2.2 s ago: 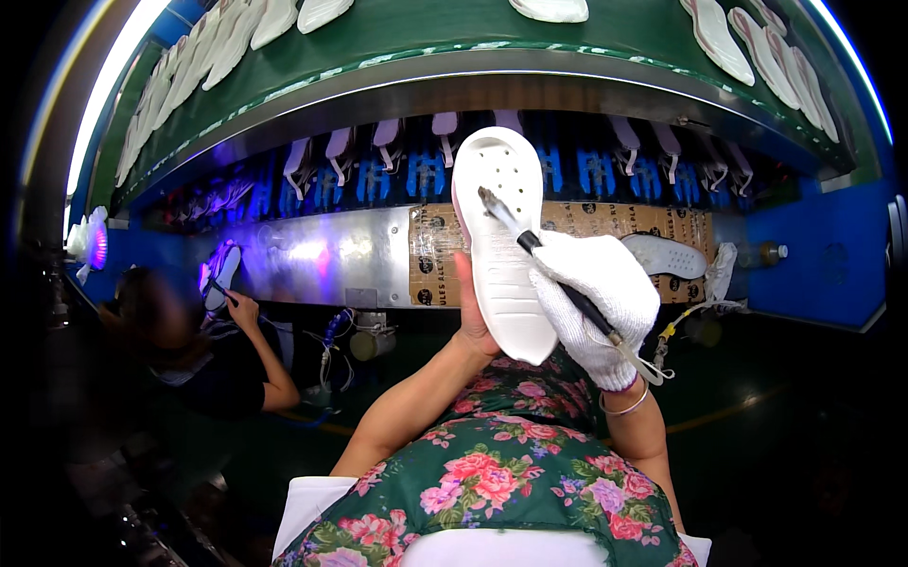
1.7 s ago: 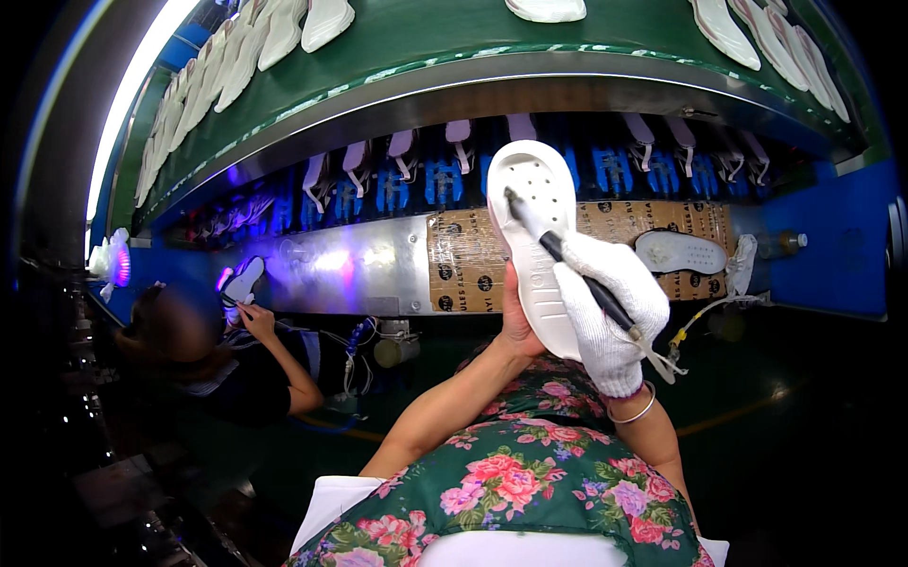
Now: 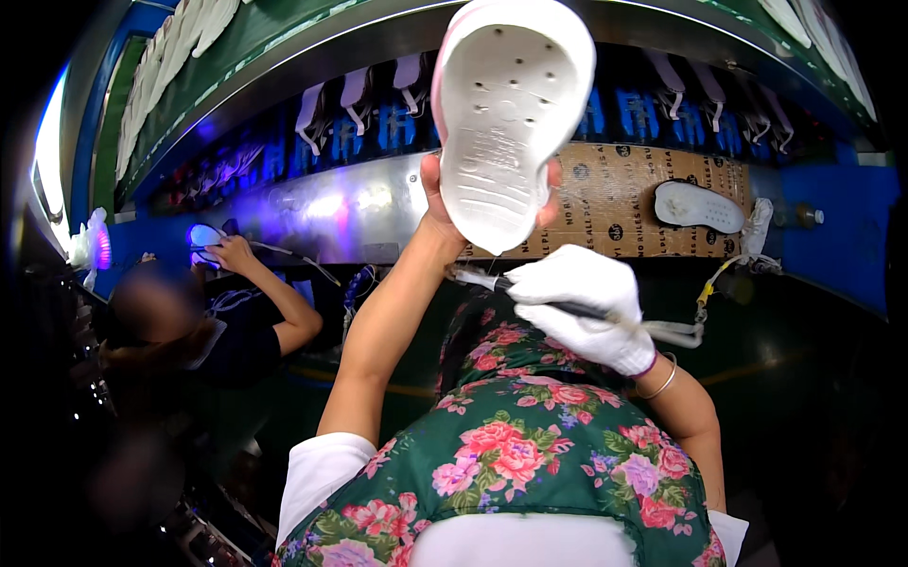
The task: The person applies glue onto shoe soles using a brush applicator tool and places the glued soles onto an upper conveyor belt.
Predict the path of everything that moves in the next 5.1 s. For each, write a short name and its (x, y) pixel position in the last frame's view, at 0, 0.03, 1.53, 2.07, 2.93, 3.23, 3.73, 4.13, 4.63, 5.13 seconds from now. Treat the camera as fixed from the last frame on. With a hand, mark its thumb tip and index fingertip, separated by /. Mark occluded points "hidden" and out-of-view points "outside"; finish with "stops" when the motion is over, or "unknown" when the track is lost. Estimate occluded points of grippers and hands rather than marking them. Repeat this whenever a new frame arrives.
white shoe sole with pink trim: (504, 125) (511, 126) (529, 194) outside outside stops
white shoe sole with pink trim: outside outside outside outside (267, 60) (415, 266) (497, 269) (518, 256) (483, 222) (437, 184)
black glue brush with tube: (536, 293) (544, 291) (618, 165) (628, 226) (600, 229) (540, 258) (545, 241) (535, 265) (538, 257) (501, 310)
left hand: (400, 160)/(526, 119) (402, 160)/(532, 120) (460, 175)/(539, 177) outside (195, 134)/(179, 132) (343, 179)/(364, 170) (431, 237)/(538, 242) (458, 226)/(542, 206) (402, 199)/(492, 168) (370, 182)/(483, 160)
right hand: (527, 303)/(521, 286) (530, 302)/(526, 283) (592, 192)/(592, 169) (621, 227)/(618, 203) (600, 233)/(596, 208) (538, 274)/(531, 244) (536, 252)/(534, 222) (533, 266)/(518, 252) (521, 277)/(510, 256) (497, 308)/(484, 298)

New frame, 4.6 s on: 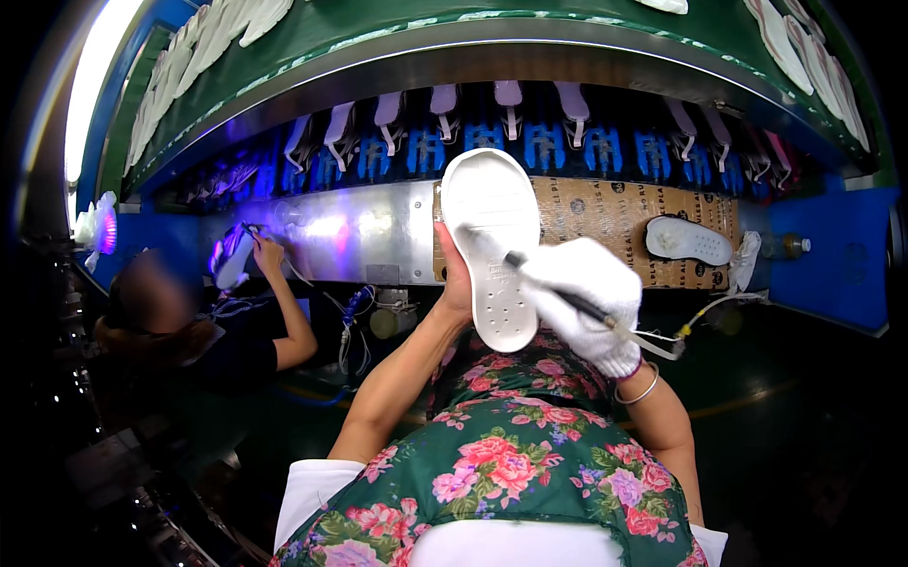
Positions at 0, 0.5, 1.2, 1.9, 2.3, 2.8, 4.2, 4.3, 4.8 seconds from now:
white shoe sole with pink trim: (494, 248) (456, 208) (487, 189) (524, 252) (520, 236) (508, 234) (517, 216) (512, 210) (483, 184)
black glue brush with tube: (546, 279) (509, 326) (506, 335) (505, 331) (533, 325) (584, 263) (549, 264) (542, 262) (533, 280)
left hand: (422, 220)/(504, 200) (392, 201)/(499, 191) (419, 153)/(527, 174) (550, 209)/(545, 224) (527, 187)/(526, 199) (499, 224)/(530, 227) (471, 233)/(552, 209) (467, 226)/(548, 206) (437, 207)/(532, 186)
right hand: (529, 297)/(522, 277) (504, 324)/(496, 313) (502, 343)/(491, 331) (497, 342)/(489, 331) (525, 327)/(520, 312) (557, 270)/(556, 244) (533, 278)/(541, 247) (534, 276)/(541, 246) (517, 288)/(520, 267)

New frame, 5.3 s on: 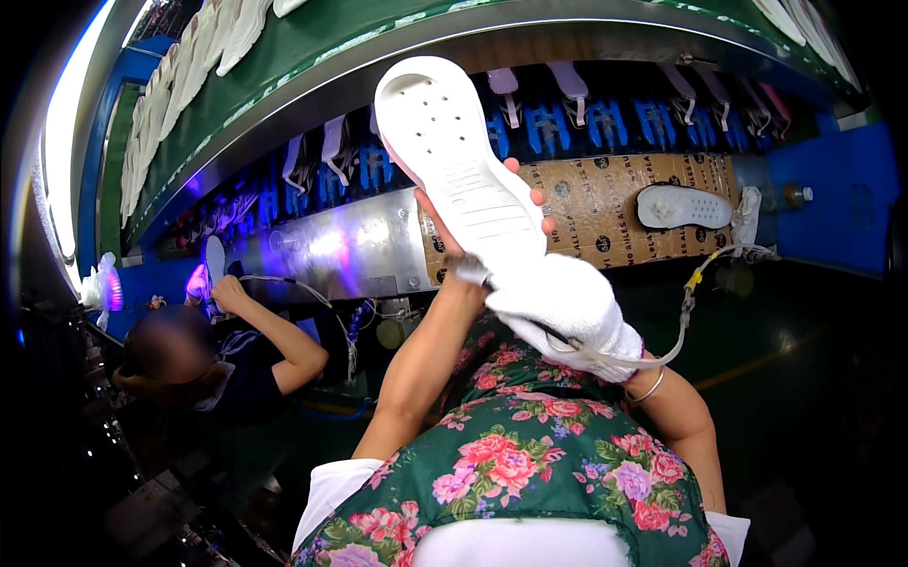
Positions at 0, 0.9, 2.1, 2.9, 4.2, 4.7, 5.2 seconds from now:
white shoe sole with pink trim: (461, 167) (549, 172) (360, 13) outside stops
white shoe sole with pink trim: outside outside outside (240, 55) (471, 319) (452, 279) (461, 281)
black glue brush with tube: (522, 305) (529, 303) (575, 238) (546, 263) (483, 289) (474, 269) (481, 274)
left hand: (406, 191)/(508, 157) (418, 172)/(540, 164) (284, 50)/outside (300, 38)/(282, 13) (432, 262)/(483, 255) (398, 263)/(490, 231) (410, 266)/(481, 225)
right hand: (514, 303)/(505, 293) (526, 314)/(512, 300) (576, 249)/(575, 224) (532, 265)/(530, 247) (483, 307)/(478, 284) (469, 278)/(453, 259) (480, 298)/(453, 270)

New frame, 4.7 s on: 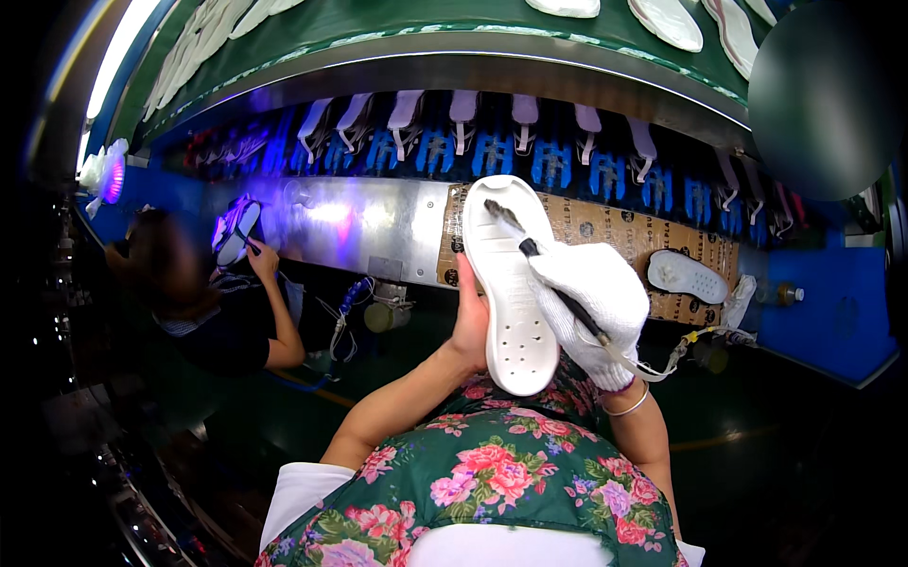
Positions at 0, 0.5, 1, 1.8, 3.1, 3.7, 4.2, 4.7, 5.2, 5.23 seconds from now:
white shoe sole with pink trim: (511, 283) (515, 288) (486, 252) (467, 200) (521, 234) (506, 253) (535, 232) (540, 232) (534, 206) (534, 206)
black glue brush with tube: (553, 281) (555, 287) (517, 328) (504, 328) (520, 327) (550, 291) (576, 289) (561, 284) (548, 285) (541, 288)
left hand: (452, 253)/(543, 250) (462, 259)/(534, 242) (418, 230)/(519, 227) (404, 183)/(510, 199) (534, 190)/(539, 213) (466, 230)/(513, 227) (461, 233)/(565, 222) (496, 249)/(578, 244) (477, 225)/(566, 222) (479, 224)/(571, 227)
right hand: (542, 287)/(542, 266) (543, 308)/(537, 276) (516, 331)/(509, 312) (502, 337)/(492, 325) (516, 331)/(512, 316) (536, 298)/(538, 281) (562, 298)/(569, 279) (549, 294)/(555, 268) (542, 290)/(549, 271) (538, 292)/(543, 273)

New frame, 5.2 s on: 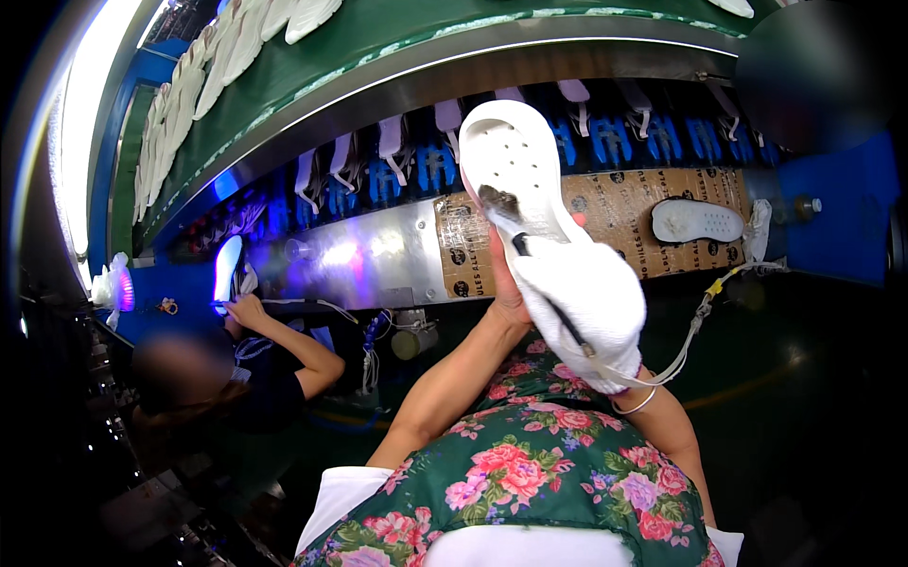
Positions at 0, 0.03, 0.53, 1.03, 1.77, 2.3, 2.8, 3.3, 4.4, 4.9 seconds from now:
white shoe sole with pink trim: (516, 198) (516, 200) (490, 199) (496, 182) (553, 186) (561, 188) (547, 188) (545, 231) (365, 132) outside
black glue brush with tube: (542, 276) (535, 281) (563, 283) (564, 310) (585, 296) (576, 306) (577, 309) (612, 215) (607, 291) (581, 283)
left hand: (470, 232)/(557, 205) (471, 231)/(563, 208) (440, 223)/(547, 200) (421, 199)/(533, 175) (459, 206)/(561, 190) (468, 194)/(561, 174) (474, 179)/(558, 177) (493, 209)/(562, 215) (286, 189)/(432, 95) (384, 21)/outside
right hand: (539, 282)/(537, 262) (535, 285)/(532, 266) (546, 303)/(541, 285) (556, 318)/(552, 296) (579, 304)/(580, 281) (569, 321)/(572, 297) (565, 311)/(561, 291) (603, 223)/(598, 203) (615, 296)/(610, 272) (575, 283)/(570, 266)

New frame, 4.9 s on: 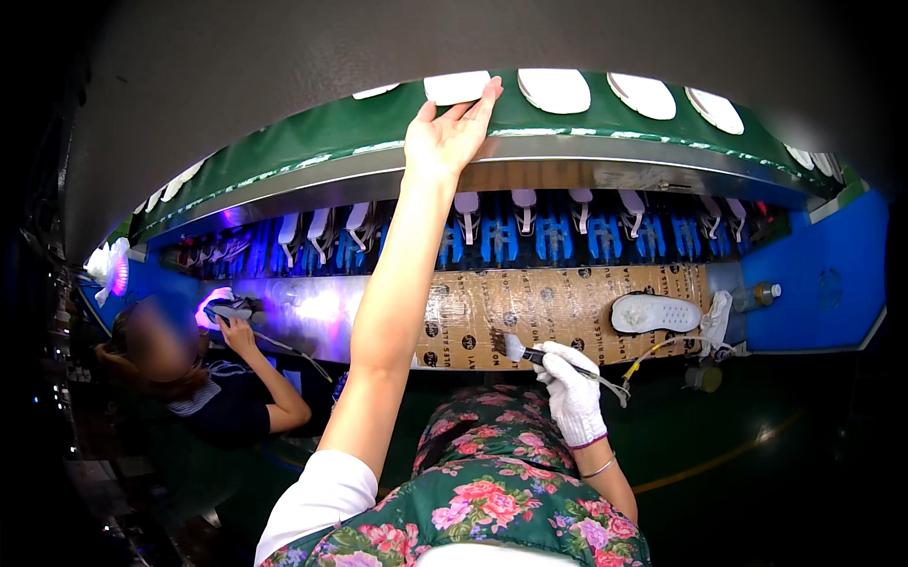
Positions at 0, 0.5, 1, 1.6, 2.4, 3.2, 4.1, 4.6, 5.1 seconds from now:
white shoe sole with pink trim: (376, 91) (336, 183) (318, 241) (472, 394) (491, 353) (446, 315) (420, 289) (460, 298) (491, 332)
black glue brush with tube: (553, 361) (530, 365) (558, 349) (501, 355) (498, 353) (489, 376) (468, 412) (483, 400) (477, 399)
left hand: (427, 100)/(483, 89) (362, 96)/(353, 89) (241, 241)/(230, 233) (451, 358)/(494, 361) (445, 334)/(514, 318) (385, 307)/(479, 294) (364, 282)/(453, 275) (420, 262)/(502, 296) (516, 305)/(513, 324)
right hand: (549, 361)/(546, 346) (527, 365)/(524, 352) (558, 346)/(555, 331) (496, 366)/(495, 343) (503, 361)/(494, 348) (485, 383)/(472, 363) (467, 418)/(457, 407) stops

